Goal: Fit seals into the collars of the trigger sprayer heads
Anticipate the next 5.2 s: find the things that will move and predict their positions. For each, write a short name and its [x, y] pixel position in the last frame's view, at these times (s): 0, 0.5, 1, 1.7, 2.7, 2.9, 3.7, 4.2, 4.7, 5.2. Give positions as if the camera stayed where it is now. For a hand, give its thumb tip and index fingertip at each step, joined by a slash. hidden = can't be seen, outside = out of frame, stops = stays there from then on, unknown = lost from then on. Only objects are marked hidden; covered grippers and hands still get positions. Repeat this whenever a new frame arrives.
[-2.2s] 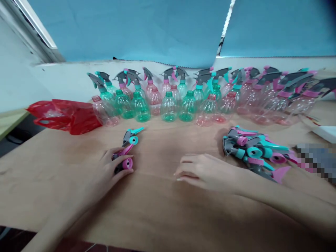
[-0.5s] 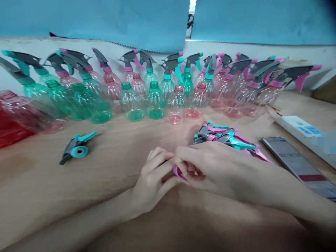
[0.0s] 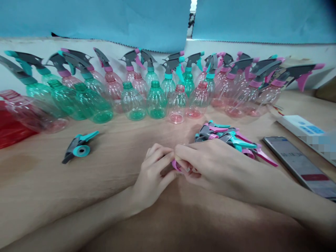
pink and grey trigger sprayer head: [177, 165] [170, 159] [167, 155] [168, 156] [171, 158] [172, 159] [172, 160] [173, 163] [176, 167] [173, 163]
left hand: [180, 166]/[177, 170] [175, 161]/[176, 160] [176, 161]/[177, 144] [176, 161]/[177, 147] [184, 168]/[178, 157] [184, 167]/[178, 159] [183, 166]/[178, 158] [179, 165]/[178, 161] [185, 174]/[184, 163] [184, 170]/[180, 164]
right hand: [195, 166]/[190, 173] [188, 160]/[180, 166] [187, 159]/[178, 165] [182, 155]/[184, 169] [186, 154]/[185, 157] [184, 160]/[182, 161] [185, 164]/[178, 163] [184, 165]/[172, 162] [190, 166]/[188, 172] [190, 162]/[186, 167]

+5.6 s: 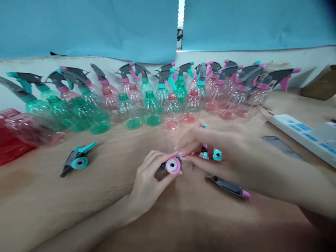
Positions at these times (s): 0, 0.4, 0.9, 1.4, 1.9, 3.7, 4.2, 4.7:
pink and grey trigger sprayer head: [172, 165] [214, 132] [234, 145] [245, 148] hidden [216, 148] stops
teal and grey trigger sprayer head: [77, 160] [77, 160] [77, 160] [77, 160] [77, 160] [168, 169] [170, 176] [171, 178]
left hand: [179, 171]/[179, 159] [213, 135]/[212, 123] [237, 155]/[229, 139] [255, 174]/[245, 157] [141, 162]/[145, 155] [178, 177]/[173, 165] [180, 183]/[176, 167] [180, 188]/[179, 167]
right hand: [192, 158]/[186, 157] [235, 116]/[228, 107] [227, 122]/[220, 115] [223, 128]/[214, 119] [189, 153]/[189, 142] [178, 178]/[169, 161] unknown

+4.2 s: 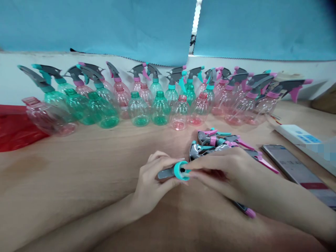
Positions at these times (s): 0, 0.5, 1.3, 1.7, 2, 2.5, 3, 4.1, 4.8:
teal and grey trigger sprayer head: [178, 171] [181, 173] [186, 180] [189, 184] [190, 185] [190, 185] [193, 193] [186, 174] [187, 177]
left hand: [186, 180]/[184, 164] [187, 184]/[187, 165] [191, 187]/[189, 186] [193, 192]/[192, 187] [194, 194]/[193, 188] [192, 191]/[194, 188] [193, 194]/[196, 192] [191, 184]/[194, 171] [191, 187]/[195, 175]

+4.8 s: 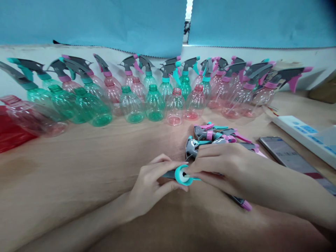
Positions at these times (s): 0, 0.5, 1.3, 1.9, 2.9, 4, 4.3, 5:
pink and grey trigger sprayer head: [220, 141] [220, 141] [220, 141] [220, 141] [223, 149] [206, 184] [193, 204] [189, 190]
teal and grey trigger sprayer head: [181, 175] [181, 176] [197, 134] [210, 137] [231, 136] stops
left hand: [186, 184]/[189, 172] [185, 186]/[187, 174] [201, 140]/[206, 129] [232, 144]/[231, 137] [212, 155]/[227, 153] [210, 195]/[208, 171] [205, 228]/[197, 196] [203, 214]/[195, 204]
right hand: [197, 175]/[187, 184] [194, 177]/[189, 183] [258, 136]/[245, 137] [250, 132]/[235, 130] [242, 135]/[232, 129] [229, 167]/[237, 172] [206, 198]/[206, 205] [201, 196]/[205, 207]

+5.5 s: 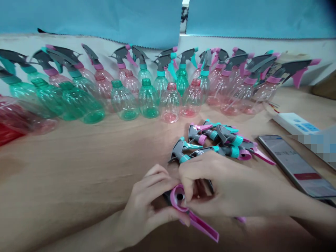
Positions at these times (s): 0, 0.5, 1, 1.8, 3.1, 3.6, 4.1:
pink and grey trigger sprayer head: [178, 198] [173, 189] [172, 189] [174, 189] [174, 189] [175, 189] [177, 192]
left hand: [194, 228]/[186, 203] [186, 206]/[182, 193] [184, 201]/[183, 185] [187, 206]/[182, 182] [184, 199]/[182, 187] [185, 203]/[182, 188] [188, 209]/[186, 188]
right hand: [188, 202]/[201, 202] [198, 202]/[194, 211] [186, 197]/[189, 211] [203, 177]/[228, 194] [191, 189]/[186, 197] [189, 187]/[185, 194] [193, 188]/[182, 191]

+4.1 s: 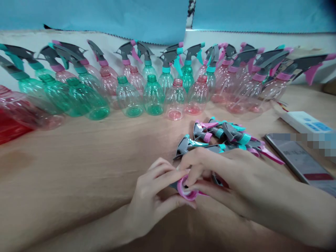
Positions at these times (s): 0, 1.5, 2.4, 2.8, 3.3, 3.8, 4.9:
pink and grey trigger sprayer head: [185, 188] [85, 156] [91, 151] stops
teal and grey trigger sprayer head: [185, 147] [185, 147] [185, 147] [189, 151] [177, 160] [183, 169] [180, 162]
left hand: [196, 205]/[193, 184] [86, 160]/[88, 151] unknown
right hand: [201, 184]/[190, 187] [214, 164]/[206, 147] [215, 164]/[209, 153] [207, 170]/[205, 167] [214, 157]/[213, 156] [192, 175]/[193, 179] [199, 176]/[198, 191]

